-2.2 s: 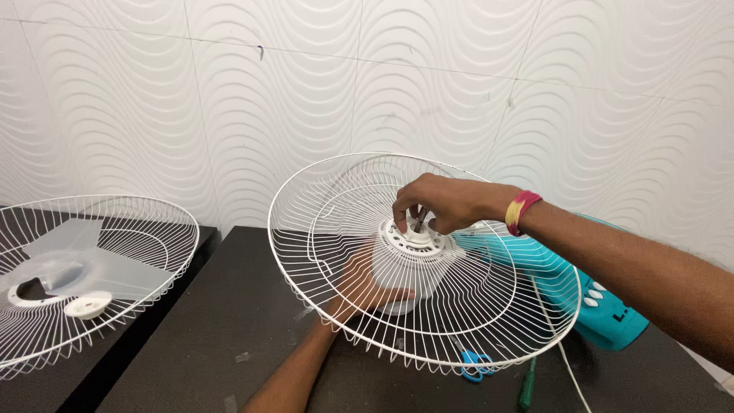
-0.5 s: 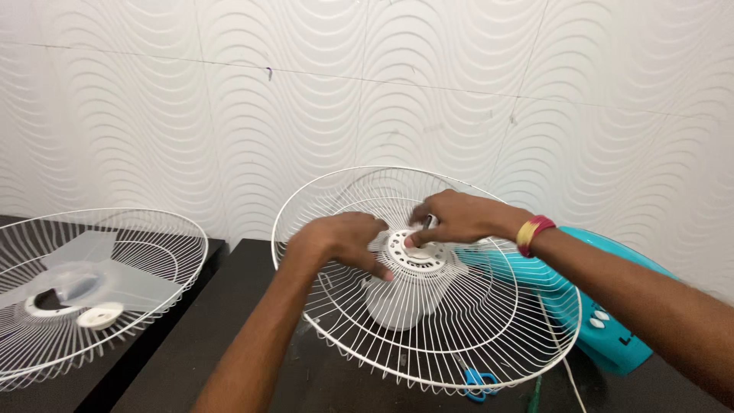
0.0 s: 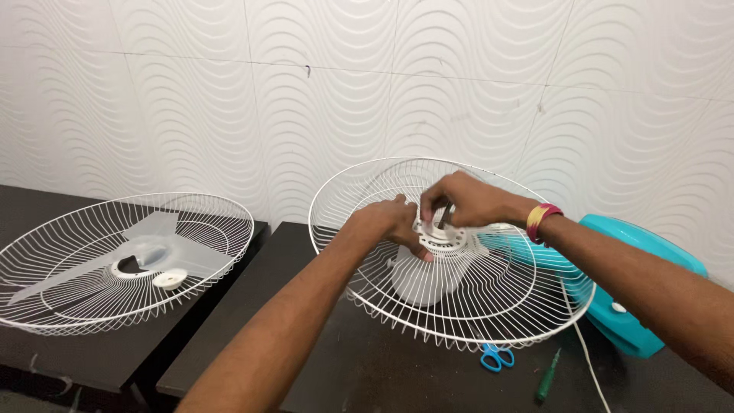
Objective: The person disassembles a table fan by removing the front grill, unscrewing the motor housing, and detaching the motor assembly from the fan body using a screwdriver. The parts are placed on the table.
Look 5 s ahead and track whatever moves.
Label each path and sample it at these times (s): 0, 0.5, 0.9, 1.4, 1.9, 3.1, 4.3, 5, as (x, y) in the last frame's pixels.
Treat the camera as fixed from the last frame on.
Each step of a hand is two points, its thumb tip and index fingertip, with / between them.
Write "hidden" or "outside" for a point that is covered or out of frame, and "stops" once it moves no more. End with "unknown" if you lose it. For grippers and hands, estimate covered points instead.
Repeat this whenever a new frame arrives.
white wire rear fan grill: (443, 245) (440, 244) (439, 244) (443, 242) (440, 242) (437, 245) (436, 236) (424, 182)
white plastic grill lock nut: (439, 233) (440, 230) (435, 224) (438, 226) (439, 223) (435, 162) (136, 314) (136, 314)
left hand: (426, 265)/(408, 214) (420, 262)/(404, 234) (423, 262)/(404, 230) (424, 260)/(406, 227) (421, 259)/(407, 228) (425, 180)/(415, 142) (317, 188)/(308, 207) (280, 158)/(287, 165)
right hand: (445, 226)/(429, 221) (450, 222)/(424, 216) (434, 236)/(432, 214) (460, 209)/(441, 197) (437, 236)/(421, 204) (467, 191)/(474, 137) (563, 217)/(582, 229) (575, 168)/(536, 194)

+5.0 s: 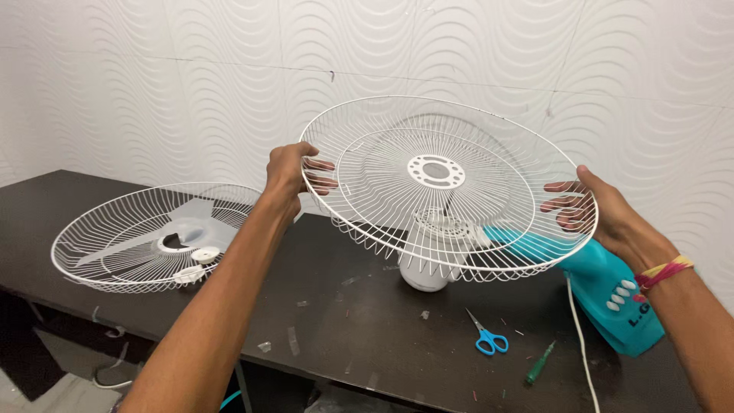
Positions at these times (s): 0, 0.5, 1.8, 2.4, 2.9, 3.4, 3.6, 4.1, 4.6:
white wire rear fan grill: (437, 177) (391, 166) (160, 203) (181, 217) (179, 225) stops
turquoise fan body with white motor: (553, 252) (553, 252) (553, 252) (553, 252) (552, 250) (570, 260) (566, 255) (562, 259) (552, 271)
left hand: (310, 150)/(316, 156) (253, 149)/(262, 151) (143, 252)/(91, 274) (165, 246)/(147, 259) (282, 203)/(268, 188) (465, 252)/(421, 201) (465, 259)/(422, 206) (455, 293)/(424, 224) (423, 313)/(434, 258)
right hand: (582, 169)/(545, 193) (531, 151)/(498, 177) (345, 208)/(342, 217) (380, 234)/(379, 239) (462, 223)/(454, 219) (493, 255)/(502, 217) (485, 267)/(498, 216) (499, 273)/(492, 243) (492, 296)/(482, 262)

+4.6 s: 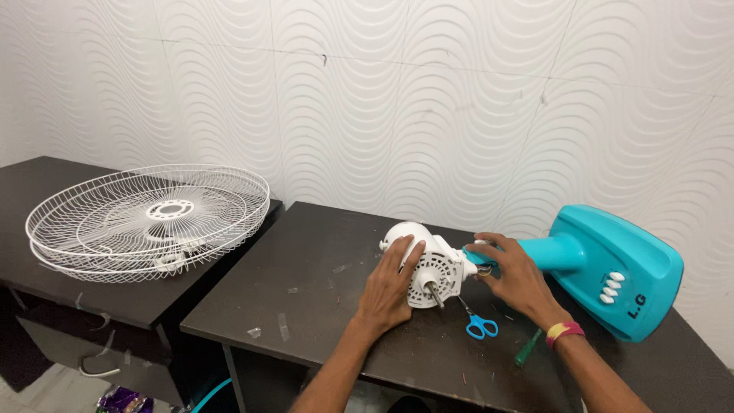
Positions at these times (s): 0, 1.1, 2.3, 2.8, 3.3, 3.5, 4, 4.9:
turquoise fan body with white motor: (533, 254) (539, 263) (540, 264) (540, 264) (545, 263) (549, 271) (568, 272) (581, 266)
green-handled screwdriver: (529, 346) (540, 329) (474, 317) (501, 314) (501, 310) (506, 316) (542, 308) (525, 238)
left hand: (411, 295)/(421, 242) (408, 292)/(432, 254) (449, 305)/(446, 281) (457, 316)/(465, 298) (460, 320)/(464, 311) (475, 319)/(474, 309) (504, 280)/(492, 267) (478, 297)/(443, 237)
right hand: (476, 278)/(467, 246) (541, 323)/(541, 311) (473, 316)/(467, 318) (502, 316)/(488, 319) (505, 317)/(490, 321) (509, 323)/(493, 324) (535, 316)/(538, 308) (519, 229)/(537, 205)

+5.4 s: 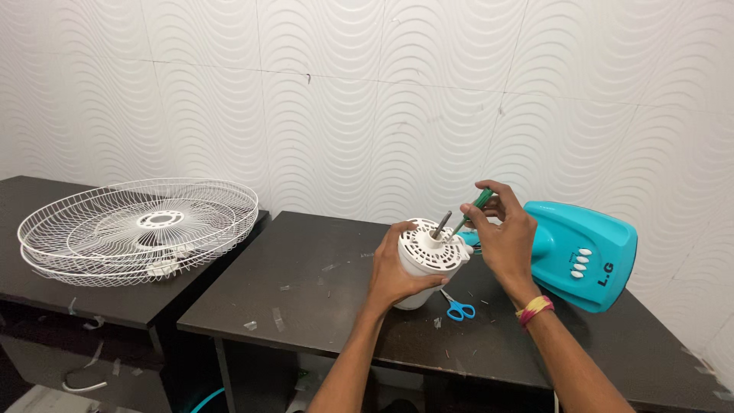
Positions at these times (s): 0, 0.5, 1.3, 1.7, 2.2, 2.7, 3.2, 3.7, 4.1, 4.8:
turquoise fan body with white motor: (525, 239) (526, 238) (511, 243) (512, 240) (512, 238) (514, 239) (512, 239) (519, 237) (513, 239) (507, 241)
green-handled screwdriver: (471, 210) (463, 208) (452, 213) (463, 215) (461, 225) (461, 223) (459, 225) (463, 213) (459, 208) (458, 217)
left hand: (448, 280)/(416, 226) (445, 277)/(415, 225) (448, 262)/(416, 222) (455, 254)/(421, 210) (443, 243)/(419, 222) (441, 243)/(418, 222) stops
right hand: (463, 207)/(476, 187) (454, 206)/(463, 185) (451, 202)/(455, 197) (481, 179)/(472, 196) (489, 181)/(486, 199) (490, 181)/(487, 200) (479, 181)/(481, 203) (479, 182)/(469, 202) (457, 190)/(465, 199) (456, 206)/(461, 195)

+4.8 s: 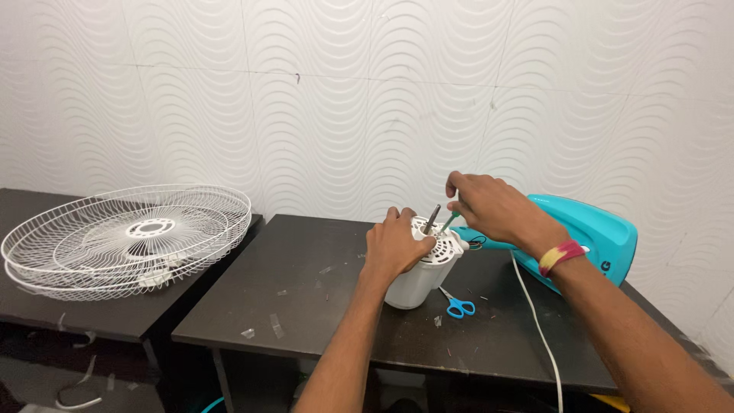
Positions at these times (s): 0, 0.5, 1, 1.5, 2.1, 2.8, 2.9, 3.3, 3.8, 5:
right hand: (450, 206)/(455, 195) (436, 205)/(442, 203) (451, 201)/(451, 200) (445, 212)/(458, 200) (452, 224)/(455, 208) (441, 208)/(457, 201) (441, 209)/(455, 200) (452, 216)/(459, 208) (448, 211)/(456, 207) (464, 224)/(460, 208)

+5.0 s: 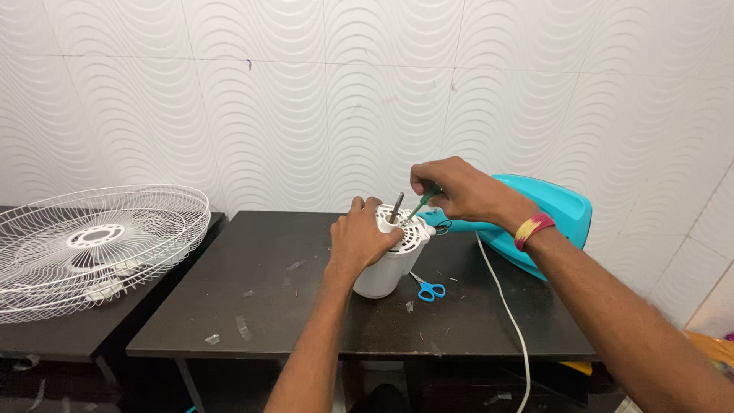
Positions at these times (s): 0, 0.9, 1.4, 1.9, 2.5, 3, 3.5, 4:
right hand: (430, 207)/(426, 192) (417, 205)/(414, 195) (416, 197)/(418, 189) (407, 193)/(421, 182) (417, 194)/(420, 181) (425, 200)/(417, 196) (424, 193)/(419, 192) (413, 185)/(423, 183)

